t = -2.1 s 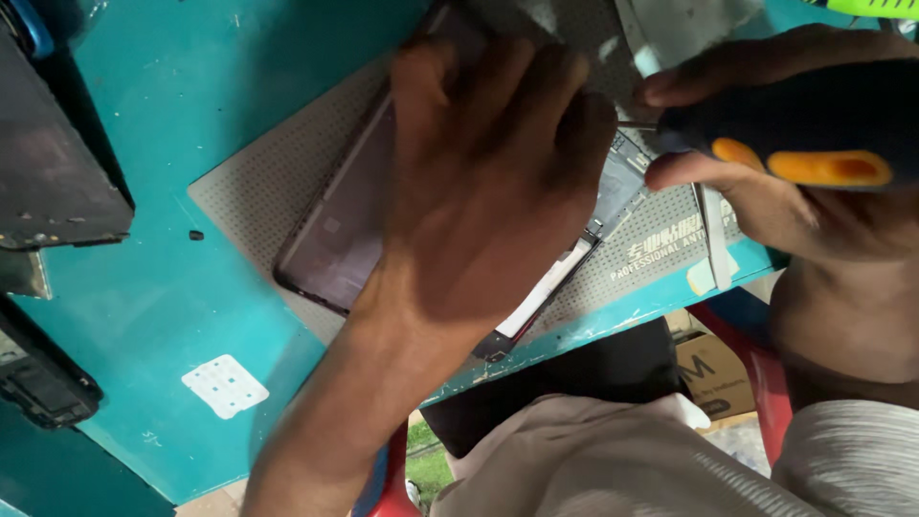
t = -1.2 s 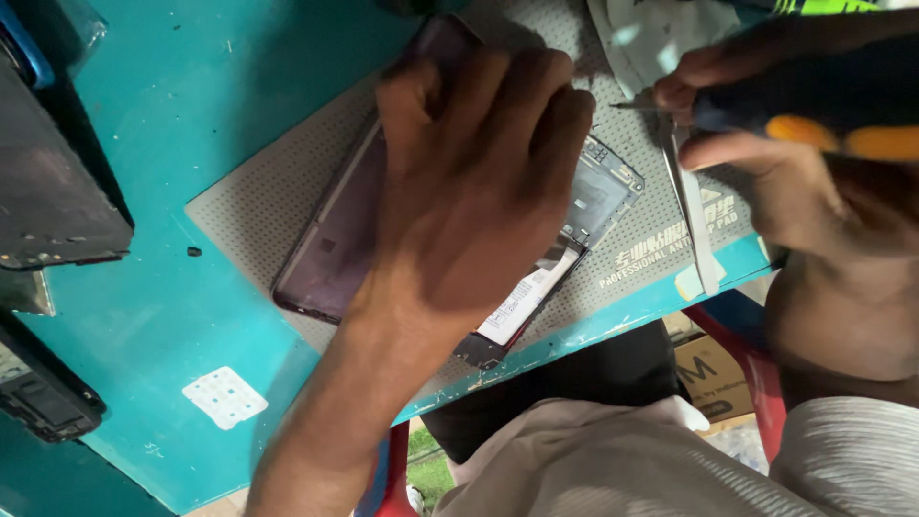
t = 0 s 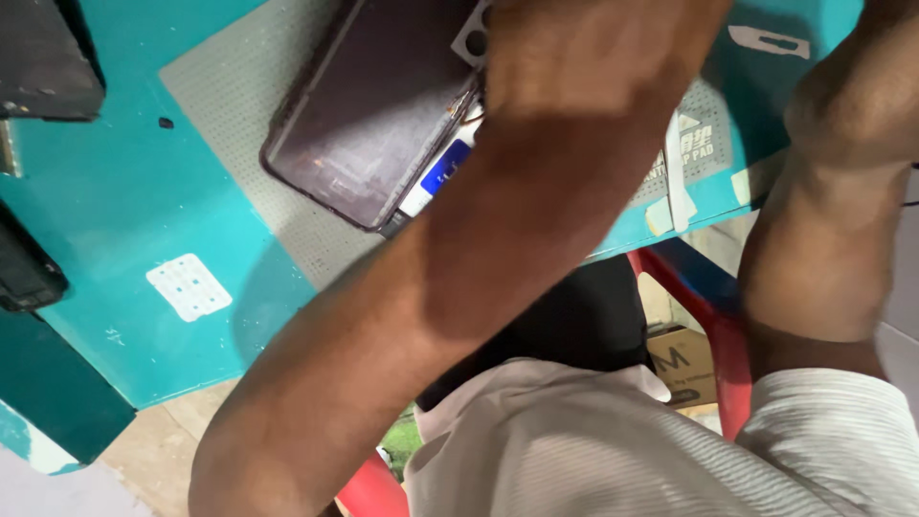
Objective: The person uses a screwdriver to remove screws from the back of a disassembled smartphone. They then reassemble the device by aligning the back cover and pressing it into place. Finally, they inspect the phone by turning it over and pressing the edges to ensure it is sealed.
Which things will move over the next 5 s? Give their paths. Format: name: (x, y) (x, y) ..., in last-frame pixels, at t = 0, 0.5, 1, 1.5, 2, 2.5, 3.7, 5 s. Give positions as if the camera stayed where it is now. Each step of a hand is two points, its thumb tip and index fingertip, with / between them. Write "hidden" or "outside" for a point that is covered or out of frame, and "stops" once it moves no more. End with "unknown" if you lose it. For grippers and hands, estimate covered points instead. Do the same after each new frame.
black smartphone body with screen: (445, 169) (473, 174) (504, 178) (504, 178) (504, 178) (504, 178) (525, 195) (589, 286)
purple phone back cover: (381, 101) (337, 140) (410, 129) (363, 156) (363, 156) (354, 203) (495, 180) (632, 285)
left hand: (616, 28)/outside (572, 61)/(573, 71) (367, 248)/(322, 262) (264, 222)/(243, 229) (230, 266)/(240, 246) (327, 218)/(276, 193) (484, 266)/(382, 214) (636, 394)/(612, 427)
right hand: (858, 25)/outside (849, 8)/outside (832, 9)/outside outside unknown

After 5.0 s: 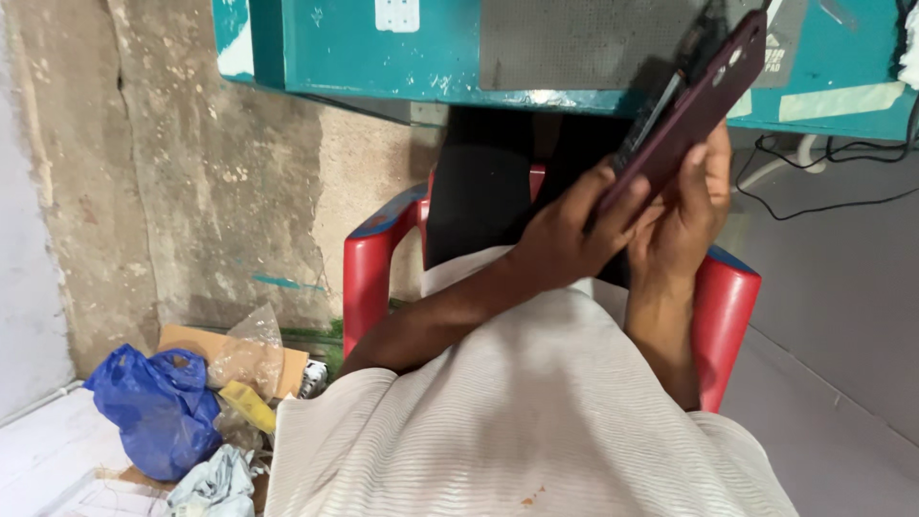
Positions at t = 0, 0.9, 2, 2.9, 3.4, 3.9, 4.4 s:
black smartphone body with screen: (663, 101) (628, 221) (619, 203) (586, 160) (555, 148) (580, 146) (594, 221)
purple phone back cover: (689, 115) (645, 225) (640, 204) (599, 162) (581, 153) (587, 152) (642, 223)
left hand: (642, 210)/(638, 179) (599, 248)/(589, 144) (630, 254)/(600, 124) (596, 178)/(594, 81) (535, 156)/(612, 87) (545, 157)/(578, 83) (590, 200)/(594, 157)
right hand: (701, 147)/(706, 102) (655, 215)/(657, 170) (631, 199)/(630, 160) (599, 237)/(614, 163) (544, 246)/(598, 165) (557, 228)/(597, 162) (624, 292)/(616, 231)

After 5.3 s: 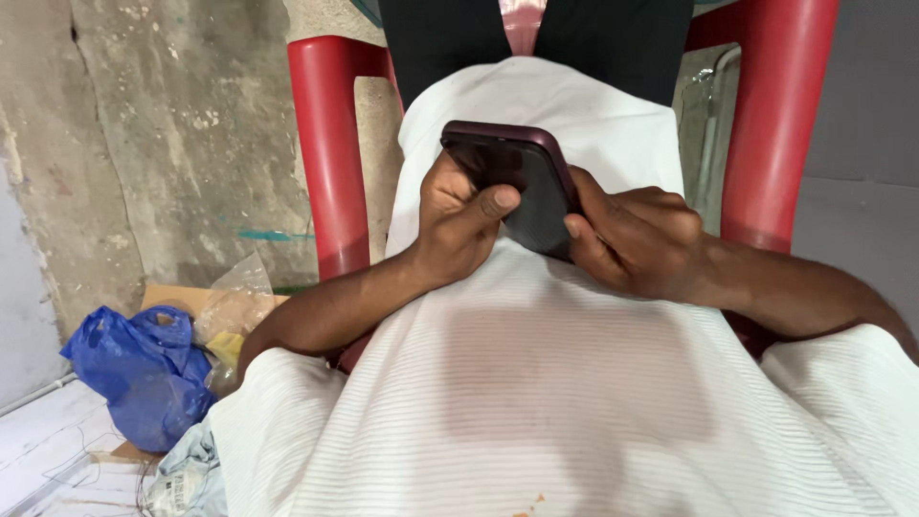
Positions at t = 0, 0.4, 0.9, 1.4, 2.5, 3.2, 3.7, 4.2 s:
black smartphone body with screen: (520, 194) (518, 218) (518, 209) (505, 194) (520, 236) (506, 225) (508, 207) (528, 186)
purple phone back cover: (556, 161) (541, 203) (549, 194) (534, 171) (512, 198) (523, 200) (536, 185) (571, 160)
left hand: (507, 193)/(512, 155) (491, 211)/(501, 178) (496, 206)/(502, 163) (484, 186)/(486, 147) (476, 238)/(507, 200) (499, 208)/(489, 159) (494, 176)/(486, 133) (482, 144)/(500, 109)
right hand: (567, 212)/(563, 166) (574, 243)/(553, 210) (573, 228)/(556, 195) (551, 245)/(553, 203) (581, 255)/(576, 223) (547, 253)/(523, 206) (557, 225)/(554, 192) (587, 180)/(518, 189)

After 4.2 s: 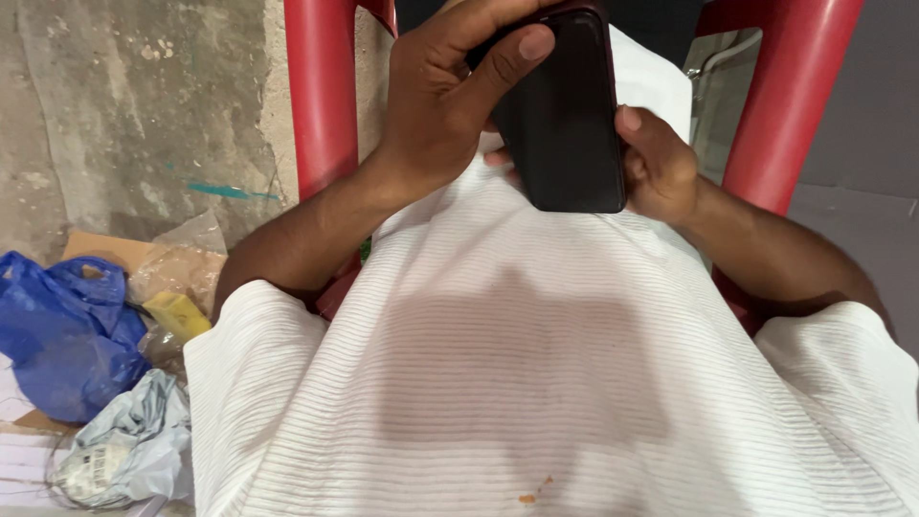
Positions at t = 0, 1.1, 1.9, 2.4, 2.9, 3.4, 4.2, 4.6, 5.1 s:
black smartphone body with screen: (563, 115) (559, 122) (522, 147) (524, 162) (525, 168) (522, 172) (549, 176) hidden hidden
purple phone back cover: (613, 86) (619, 96) (550, 124) (540, 136) (545, 143) (553, 139) (543, 136) (587, 203) (602, 194)
left hand: (532, 46)/(552, 16) (517, 53)/(538, 99) (516, 105)/(525, 64) (521, 130)/(525, 105) (530, 143)/(541, 111) (535, 150)/(544, 111) (518, 181)/(536, 118) (516, 259)/(518, 268) (508, 260)/(513, 257)
right hand: (624, 114)/(539, 133) (632, 116)/(513, 124) (563, 199)/(559, 179) (558, 198)/(551, 143) (558, 197)/(556, 165) (564, 191)/(559, 172) (582, 208)/(596, 209) (611, 216)/(608, 193) (625, 225)/(606, 218)

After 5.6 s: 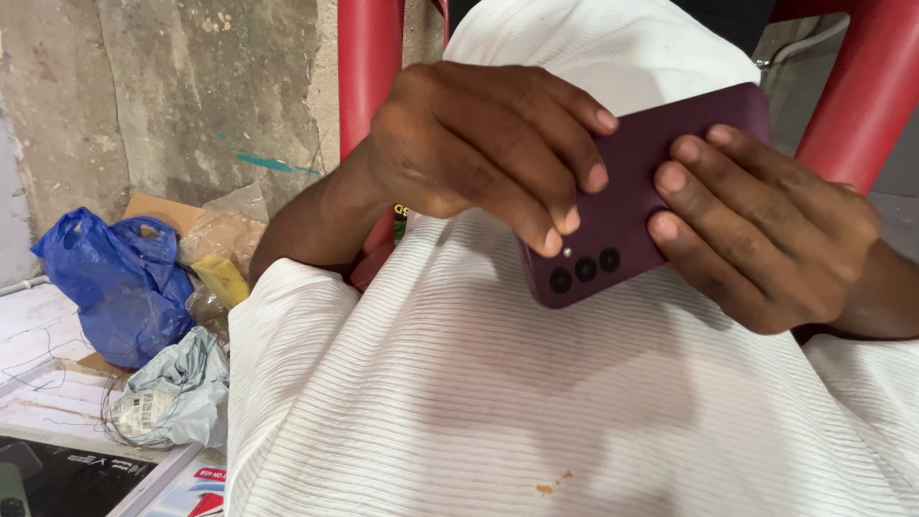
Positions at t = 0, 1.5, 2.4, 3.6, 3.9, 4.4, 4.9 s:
black smartphone body with screen: hidden (646, 200) (635, 222) (570, 98) (582, 108) (574, 126) (569, 127)
purple phone back cover: (639, 194) (650, 188) (659, 180) (614, 76) (599, 83) (595, 103) (594, 107)
left hand: (547, 223)/(552, 233) (594, 219)/(623, 167) (644, 215)/(668, 168) (543, 103)/(553, 58) (545, 105)/(551, 72) (554, 141)/(558, 125) (555, 148)/(562, 140)
right hand: (655, 222)/(652, 203) (712, 201)/(711, 175) (680, 190)/(686, 163) (608, 176)/(626, 144) (637, 168)/(689, 122) (631, 193)/(656, 146) (632, 187)/(662, 155)

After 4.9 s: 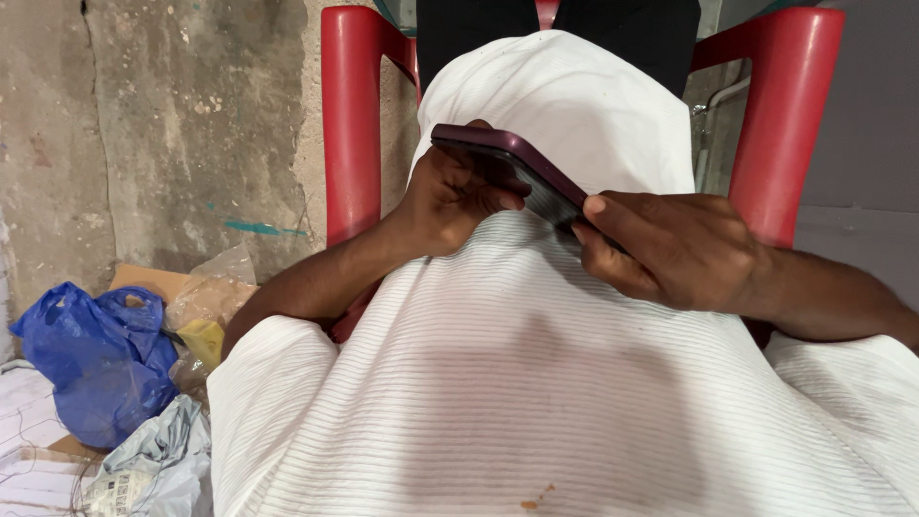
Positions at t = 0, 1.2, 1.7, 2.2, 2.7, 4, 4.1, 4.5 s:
black smartphone body with screen: (524, 184) (531, 178) (532, 179) (522, 100) (565, 138) outside (630, 4) (636, 52)
purple phone back cover: (543, 167) (561, 159) (562, 159) (534, 75) (567, 116) hidden hidden hidden
left hand: (516, 204)/(521, 196) (523, 198)/(523, 198) (523, 200)/(522, 203) (489, 120)/(493, 81) (473, 128)/(463, 96) outside outside outside
right hand: (581, 230)/(599, 200) (581, 226)/(602, 192) (583, 224)/(602, 193) (609, 162)/(627, 114) (670, 152)/(679, 124) (577, 150)/(617, 69) (577, 156)/(606, 79) (566, 180)/(569, 143)

